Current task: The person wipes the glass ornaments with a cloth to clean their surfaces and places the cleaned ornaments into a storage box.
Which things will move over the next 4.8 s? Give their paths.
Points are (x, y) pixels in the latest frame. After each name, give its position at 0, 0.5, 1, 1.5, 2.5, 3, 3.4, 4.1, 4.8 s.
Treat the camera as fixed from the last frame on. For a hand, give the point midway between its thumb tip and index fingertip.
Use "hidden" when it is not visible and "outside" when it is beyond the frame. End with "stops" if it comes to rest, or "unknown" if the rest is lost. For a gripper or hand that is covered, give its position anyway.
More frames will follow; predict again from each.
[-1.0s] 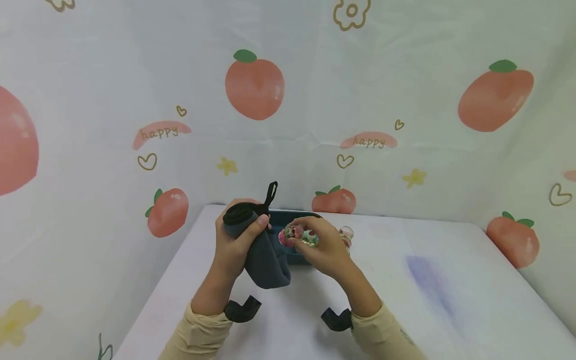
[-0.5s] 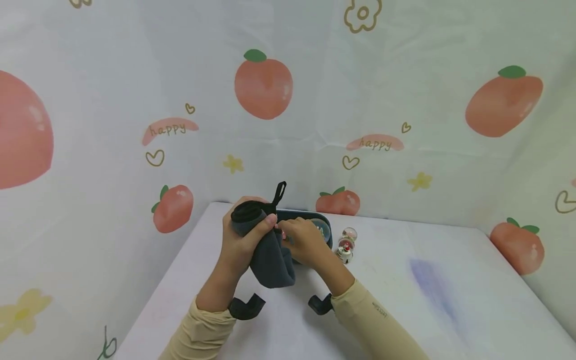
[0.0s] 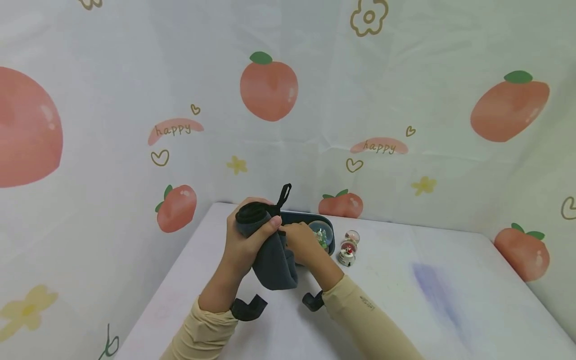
dark grey cleaning cloth: (269, 246) (269, 246) (270, 245) (271, 243) (280, 246) stops
large snow globe with white figure and pink base: (320, 238) (320, 238) (323, 231) (320, 235) (342, 225) stops
small snow globe with red figure and white base: (347, 253) (347, 253) (347, 253) (349, 251) (352, 248) (352, 249) (352, 249) (353, 250) (369, 232)
left hand: (273, 215) (273, 215) (275, 214) (275, 214) (283, 218) stops
right hand: (275, 242) (273, 241) (283, 239) (322, 242) (350, 245) (350, 251) (349, 256) (348, 260) (365, 242)

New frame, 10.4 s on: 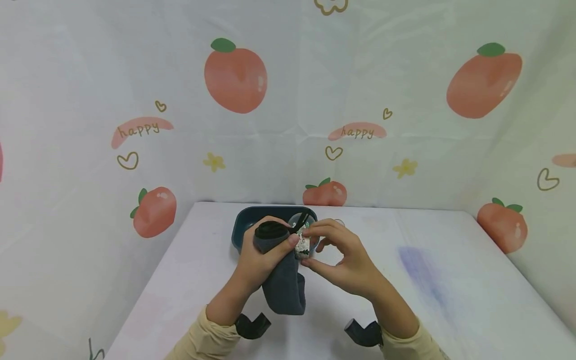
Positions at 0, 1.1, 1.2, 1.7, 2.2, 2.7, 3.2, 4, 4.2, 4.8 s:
small snow globe with red figure and white base: (301, 245) (302, 247) (301, 246) (300, 245) (302, 249) (308, 240) (313, 240) (308, 250) stops
right hand: (301, 251) (303, 244) (303, 246) (302, 243) (301, 255) (310, 240) (310, 239) (299, 252) (300, 252) (301, 247)

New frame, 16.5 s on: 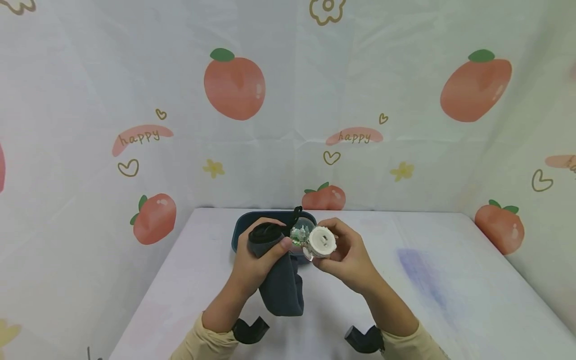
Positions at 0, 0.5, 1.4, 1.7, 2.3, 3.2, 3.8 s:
small snow globe with red figure and white base: (319, 243) (314, 243) (304, 248) stops
right hand: (311, 247) (307, 249) (303, 251) (301, 246) (300, 252) (300, 248) (301, 246)

